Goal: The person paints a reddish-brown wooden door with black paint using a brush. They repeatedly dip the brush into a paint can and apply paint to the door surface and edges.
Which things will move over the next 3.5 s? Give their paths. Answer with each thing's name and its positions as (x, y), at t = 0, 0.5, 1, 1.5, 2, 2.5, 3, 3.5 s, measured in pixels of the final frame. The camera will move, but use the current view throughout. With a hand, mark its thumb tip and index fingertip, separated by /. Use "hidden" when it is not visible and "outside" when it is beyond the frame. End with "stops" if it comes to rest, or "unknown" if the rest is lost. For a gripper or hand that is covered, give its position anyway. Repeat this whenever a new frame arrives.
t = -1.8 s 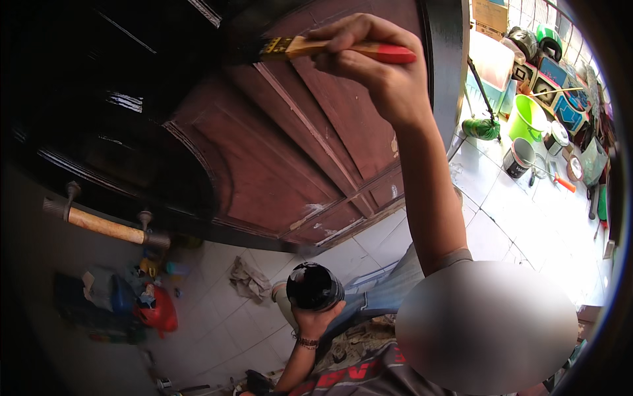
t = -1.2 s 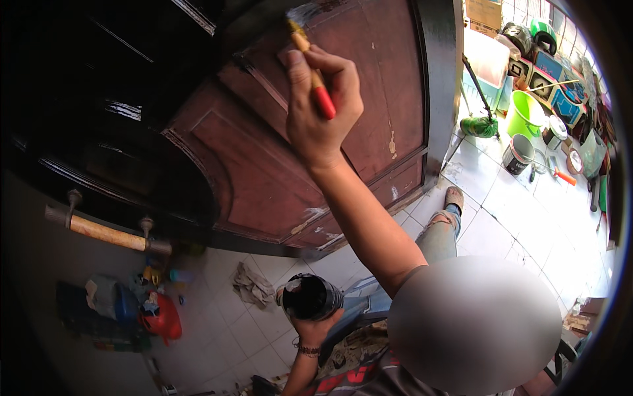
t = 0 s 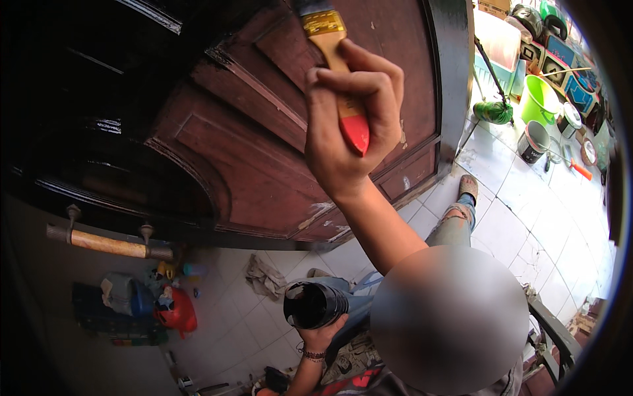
wooden paintbrush with red-tipped handle: (335, 64) (290, 81) (338, 29) (444, 2) outside outside outside outside
black paint can: (315, 305) (320, 300) (320, 297) (323, 293) (326, 290) (329, 285) stops
left hand: (347, 317)/(316, 291) (351, 315)/(318, 288) (352, 311)/(320, 285) (355, 308)/(325, 281) (357, 304)/(328, 278) (360, 302)/(333, 273) stops
right hand: (304, 85)/(311, 75) (287, 98)/(289, 93) (345, 33)/(347, 28) outside/(439, 4) (356, 2)/outside outside outside outside

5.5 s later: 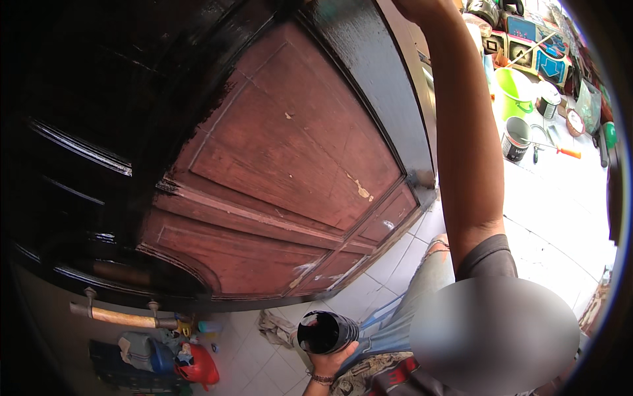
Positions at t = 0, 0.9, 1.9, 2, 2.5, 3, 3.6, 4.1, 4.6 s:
wooden paintbrush with red-tipped handle: hidden (332, 48) (370, 38) (324, 62) (336, 66) (356, 44) (301, 70) (303, 87) (348, 104)
black paint can: (326, 333) (322, 335) (322, 335) (320, 334) (318, 329) (322, 328) (321, 335) (318, 341) (309, 335)
left hand: (359, 346)/(329, 321) (354, 345)/(319, 323) (354, 343)/(326, 317) (353, 341)/(327, 317) (352, 334)/(327, 311) (358, 335)/(336, 310) (355, 342)/(327, 318) (351, 347)/(320, 329) (340, 343)/(309, 325)
right hand: outside (313, 55)/(308, 50) (351, 40)/(354, 37) (311, 74)/(319, 69) (325, 76)/(330, 73) (338, 54)/(343, 47) (291, 88)/(291, 83) (285, 106)/(285, 104) (356, 122)/(365, 108)

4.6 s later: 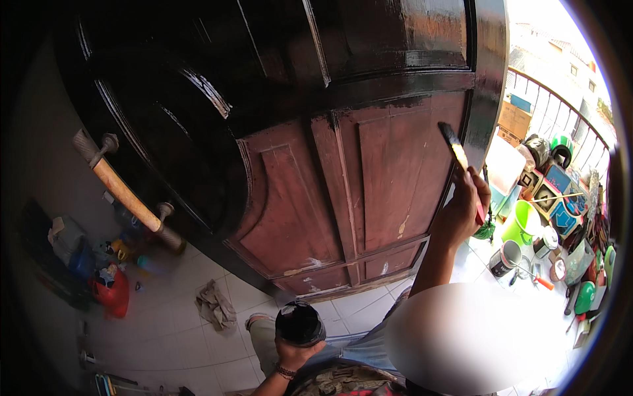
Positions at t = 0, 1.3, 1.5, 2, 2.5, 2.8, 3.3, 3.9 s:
wooden paintbrush with red-tipped handle: (464, 166) (316, 127) (353, 115) (414, 134) (391, 263) (396, 262) (366, 154) (392, 130)
black paint can: (300, 325) (281, 319) (278, 323) (272, 326) (285, 316) (311, 294) (303, 302) (296, 312)
left hand: (327, 342)/(304, 315) (300, 337)/(273, 312) (299, 340)/(270, 315) (294, 343)/(268, 317) (305, 334)/(283, 305) (321, 311)/(294, 281) (314, 317)/(286, 286) (309, 328)/(280, 298)
right hand: (464, 178)/(469, 174) (332, 130)/(343, 116) (360, 120)/(371, 109) (424, 143)/(435, 138) (407, 263)/(410, 257) (419, 267)/(425, 254) (374, 159)/(390, 138) (402, 143)/(415, 130)

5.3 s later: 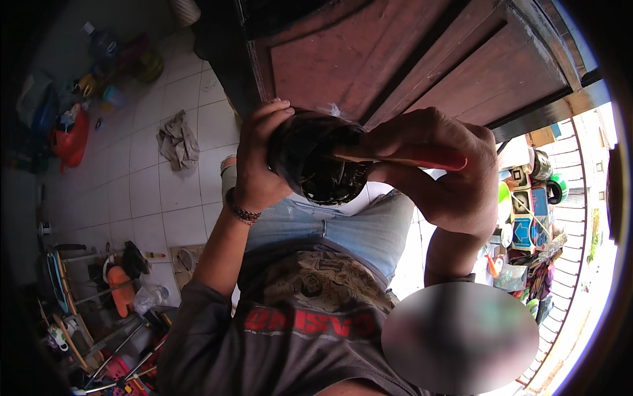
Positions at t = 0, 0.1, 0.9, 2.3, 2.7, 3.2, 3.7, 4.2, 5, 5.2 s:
wooden paintbrush with red-tipped handle: (374, 155) (360, 158) (379, 140) (373, 165) (428, 179) (559, 143) (564, 131) (579, 125) (585, 133) (567, 126)
black paint can: (316, 158) (313, 158) (313, 150) (319, 162) (336, 166) (337, 176) (351, 182) (358, 182) stops
left hand: (312, 157)/(288, 110) (313, 159)/(289, 111) (299, 155)/(282, 114) (327, 187)/(310, 142) (342, 197)/(328, 147) (348, 211)/(340, 163) (360, 214)/(353, 169) (363, 213)/(359, 163) stops
right hand: (367, 176)/(376, 150) (349, 180)/(366, 146) (378, 142)/(393, 122) (401, 167)/(393, 165) (449, 188)/(441, 182) (554, 151)/(558, 149) (562, 134)/(568, 135) (576, 125)/(581, 124) (578, 130)/(586, 134) (558, 126)/(568, 131)

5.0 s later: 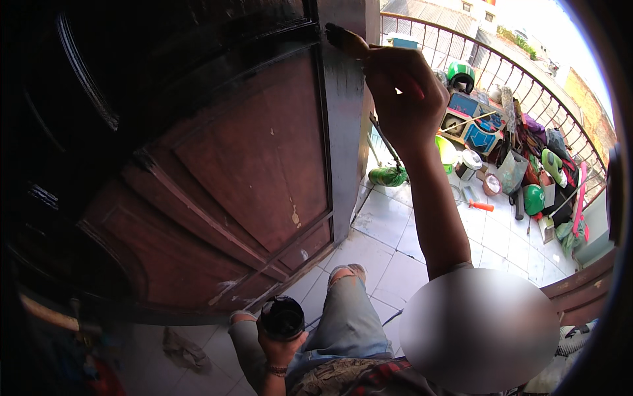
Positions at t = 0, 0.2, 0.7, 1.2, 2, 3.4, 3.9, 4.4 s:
wooden paintbrush with red-tipped handle: (371, 58) (350, 90) (339, 67) (320, 84) (303, 57) (362, 79) (365, 63) (390, 42)
black paint can: (282, 319) (282, 318) (280, 319) (279, 320) (270, 325) stops
left hand: (306, 334)/(274, 308) (306, 333)/(273, 308) (305, 333)/(273, 310) (304, 335)/(271, 311) (298, 342)/(262, 314) (300, 340)/(263, 314) stops
right hand: (364, 71)/(372, 60) (345, 107)/(354, 95) (332, 91)/(341, 79) (308, 111)/(318, 95) (278, 100)/(279, 71) (359, 84)/(361, 75) (377, 52)/(371, 49) (400, 42)/(397, 38)

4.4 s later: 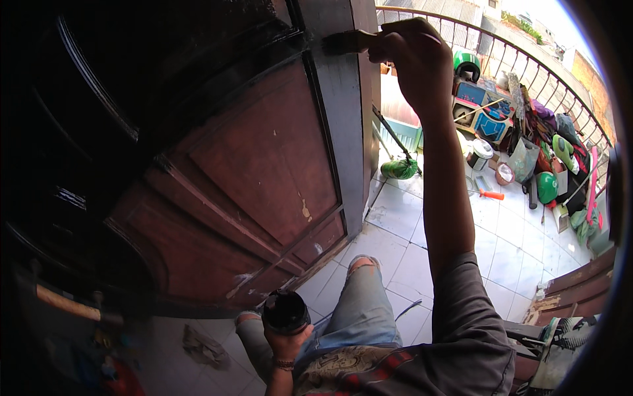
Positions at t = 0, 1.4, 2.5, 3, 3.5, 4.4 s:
wooden paintbrush with red-tipped handle: (371, 42) (340, 85) (336, 113) (334, 103) (335, 133) (335, 100)
right hand: (380, 40)/(377, 36) (332, 98)/(342, 89) (330, 125)/(337, 125) (324, 103)/(336, 103) (336, 139)/(338, 135) (332, 101)/(338, 102)

